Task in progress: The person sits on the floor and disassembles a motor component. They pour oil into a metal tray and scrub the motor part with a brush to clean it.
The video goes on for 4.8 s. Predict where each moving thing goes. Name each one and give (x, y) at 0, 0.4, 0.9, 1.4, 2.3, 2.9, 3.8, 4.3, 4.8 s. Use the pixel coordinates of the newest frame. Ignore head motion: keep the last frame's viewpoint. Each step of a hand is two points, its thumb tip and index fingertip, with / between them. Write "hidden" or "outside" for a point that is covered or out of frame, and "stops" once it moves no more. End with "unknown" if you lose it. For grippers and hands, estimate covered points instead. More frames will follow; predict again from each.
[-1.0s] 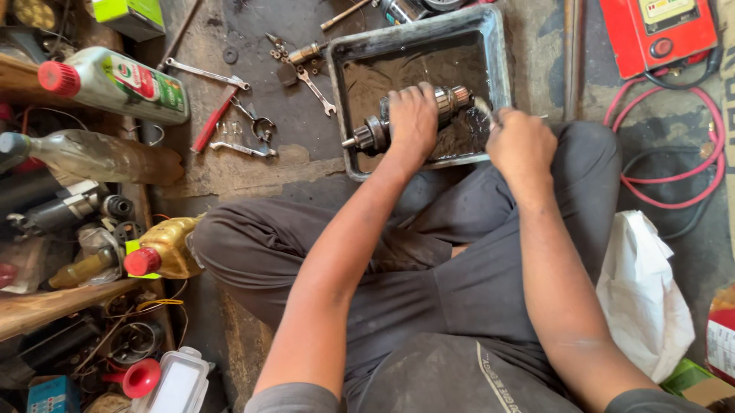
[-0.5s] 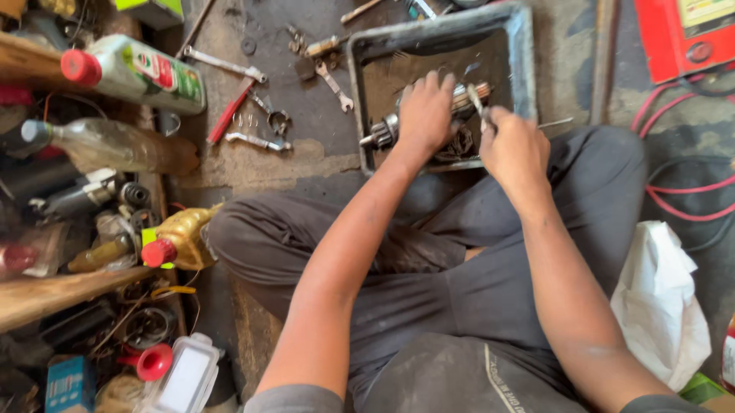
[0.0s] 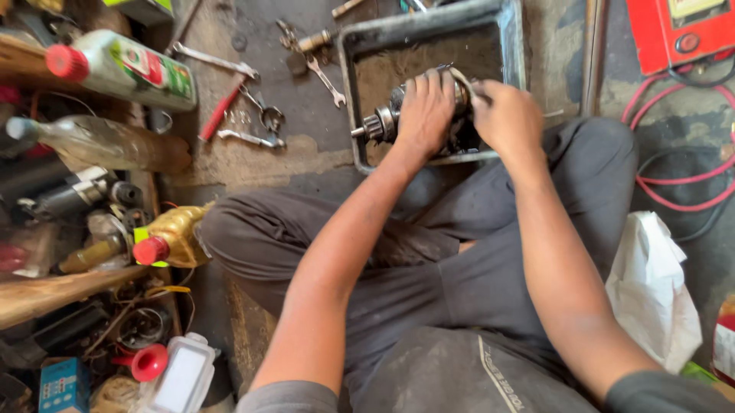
metal starter motor armature: (418, 111) (417, 111) (419, 111) (415, 115) (413, 107) (409, 99) (418, 112) (415, 97) (419, 112)
small cleaning brush: (478, 99) (501, 118) (477, 110) (478, 111) (470, 95) (474, 125) (479, 114) (479, 126) (473, 100)
left hand: (441, 102)/(444, 72) (455, 120)/(431, 79) (450, 122)/(437, 86) (444, 124)/(438, 78) (455, 119)/(437, 83) (444, 99)/(430, 60) (442, 104)/(436, 67) (455, 103)/(436, 59) (453, 118)/(440, 78)
right hand: (480, 98)/(480, 89) (497, 122)/(501, 116) (477, 112)/(478, 104) (472, 107)/(470, 99) (471, 104)/(474, 98) (483, 137)/(486, 127) (471, 108)/(475, 104) (494, 131)/(497, 127) (476, 106)/(478, 98)

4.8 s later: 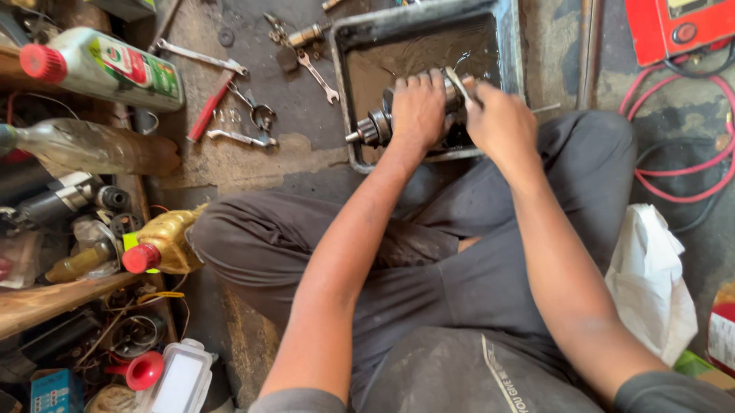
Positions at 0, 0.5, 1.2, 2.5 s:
metal starter motor armature: (413, 111) (413, 110) (406, 99) (407, 97)
small cleaning brush: (469, 99) (472, 97) (475, 89) (494, 94)
left hand: (448, 117)/(434, 77) (440, 109)/(436, 76) (443, 114)/(429, 67) (432, 105)/(430, 60)
right hand: (472, 105)/(473, 97) (473, 109)/(476, 101) (474, 96)/(477, 80) (494, 105)/(497, 91)

